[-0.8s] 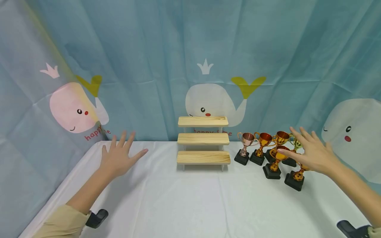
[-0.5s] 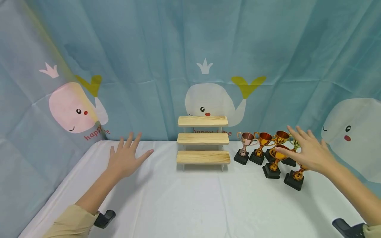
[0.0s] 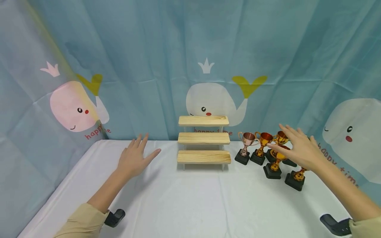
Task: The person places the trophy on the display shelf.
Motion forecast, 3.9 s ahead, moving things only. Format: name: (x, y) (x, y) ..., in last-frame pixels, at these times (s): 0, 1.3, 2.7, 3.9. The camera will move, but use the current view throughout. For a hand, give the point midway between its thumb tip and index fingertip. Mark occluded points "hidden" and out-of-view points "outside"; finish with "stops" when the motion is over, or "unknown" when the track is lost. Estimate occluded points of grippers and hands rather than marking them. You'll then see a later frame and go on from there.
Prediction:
left hand: (148, 142) (162, 148) (170, 153) (176, 159)
right hand: (272, 134) (256, 130) (249, 136) (246, 138)

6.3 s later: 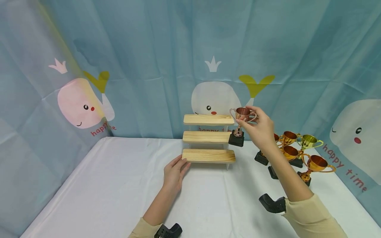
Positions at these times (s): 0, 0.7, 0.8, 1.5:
rose-bronze trophy with black base: (239, 127) (231, 118) (229, 117) (220, 111)
right hand: (239, 113) (230, 104) (228, 103) (218, 96)

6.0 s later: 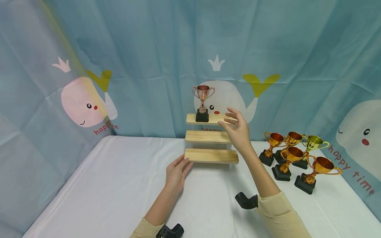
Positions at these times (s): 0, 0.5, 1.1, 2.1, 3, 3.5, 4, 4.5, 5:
right hand: (221, 114) (225, 121) (229, 125) (244, 123) (275, 120) (282, 125) (276, 132) (275, 136) (273, 138)

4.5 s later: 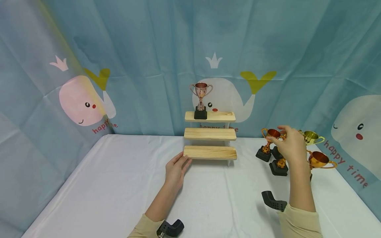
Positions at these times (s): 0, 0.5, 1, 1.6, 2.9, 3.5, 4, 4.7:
orange-gold trophy with black base: (268, 145) (268, 145) (269, 144) (266, 140) (259, 132) (249, 132) (247, 126) (241, 117)
right hand: (272, 132) (270, 135) (270, 134) (268, 129) (261, 121) (251, 120) (246, 114) (241, 104)

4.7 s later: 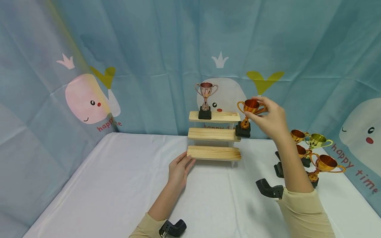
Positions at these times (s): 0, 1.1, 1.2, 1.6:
orange-gold trophy with black base: (247, 118) (235, 104) (234, 103) (231, 102)
right hand: (246, 105) (233, 89) (232, 88) (228, 87)

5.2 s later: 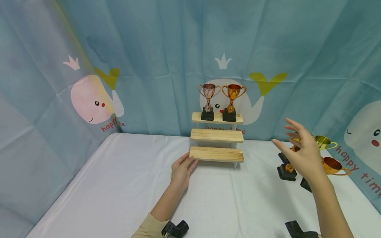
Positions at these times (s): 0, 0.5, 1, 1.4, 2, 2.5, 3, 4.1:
right hand: (278, 129) (289, 137) (297, 144) (302, 154) (300, 158) (300, 153) (298, 150) (291, 145)

